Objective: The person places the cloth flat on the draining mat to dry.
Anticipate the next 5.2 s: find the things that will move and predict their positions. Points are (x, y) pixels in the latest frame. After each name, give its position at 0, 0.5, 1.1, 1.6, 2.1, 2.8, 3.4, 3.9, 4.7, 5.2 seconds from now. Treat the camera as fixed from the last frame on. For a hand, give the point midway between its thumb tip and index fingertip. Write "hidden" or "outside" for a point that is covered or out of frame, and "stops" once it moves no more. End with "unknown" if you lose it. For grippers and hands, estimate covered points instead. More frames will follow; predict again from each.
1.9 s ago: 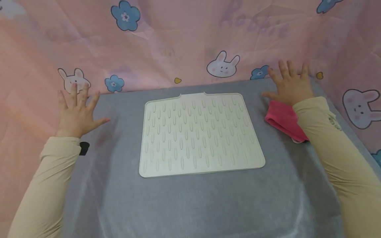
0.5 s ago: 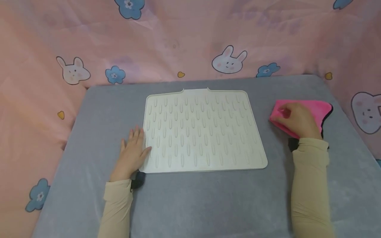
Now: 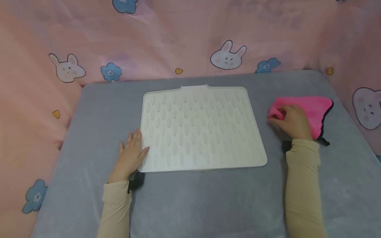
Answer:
pink cloth with black trim: (302, 112) (303, 112) (299, 113) (290, 113) (281, 113) (274, 114) (272, 116) (272, 117) (272, 117) (269, 117)
right hand: (278, 116) (281, 112) (283, 108) (279, 105) (275, 104) (270, 104) stops

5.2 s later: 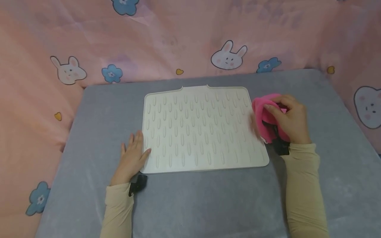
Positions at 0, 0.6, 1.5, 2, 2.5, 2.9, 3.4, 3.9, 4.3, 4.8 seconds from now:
pink cloth with black trim: (270, 117) (269, 118) (243, 120) (227, 119) (215, 117) (204, 113) (198, 114) (201, 126) stops
right hand: (271, 104) (271, 104) (245, 104) (228, 103) (218, 99) (213, 94) (208, 95) (221, 122) (221, 123) (220, 107)

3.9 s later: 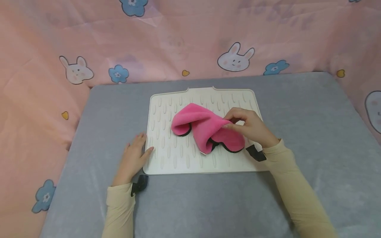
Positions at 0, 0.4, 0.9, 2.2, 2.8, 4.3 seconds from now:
left hand: (155, 141) (168, 130) (178, 126) (169, 123) (171, 124) (177, 133)
right hand: (228, 125) (228, 126) (226, 109) (229, 116) (232, 111) (227, 129)

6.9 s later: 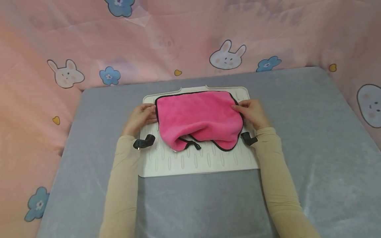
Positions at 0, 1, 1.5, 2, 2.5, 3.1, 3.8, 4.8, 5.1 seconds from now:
left hand: (160, 107) (159, 120) (163, 133) (164, 138) (160, 133) (163, 142) (160, 140) (165, 145) (163, 145)
right hand: (237, 108) (242, 118) (241, 121) (244, 126) (246, 118) (242, 127) (242, 133) (243, 133) (247, 132)

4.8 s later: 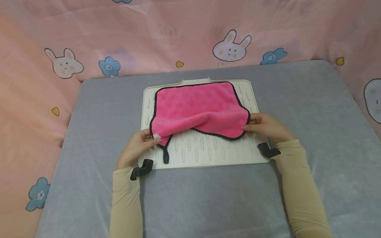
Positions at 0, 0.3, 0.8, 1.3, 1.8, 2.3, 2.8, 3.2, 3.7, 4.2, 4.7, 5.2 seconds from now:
pink cloth with black trim: (199, 110) (199, 112) (199, 115) (199, 117) (199, 120) stops
left hand: (166, 138) (164, 139) (163, 148) (162, 150) (163, 150) (162, 150) (164, 147) (163, 149) (161, 151) (162, 151) (162, 148) (161, 146)
right hand: (245, 128) (250, 127) (252, 131) (251, 132) (251, 134) (253, 143) (252, 144) (252, 141) (252, 141) (252, 141) (253, 134) (251, 134)

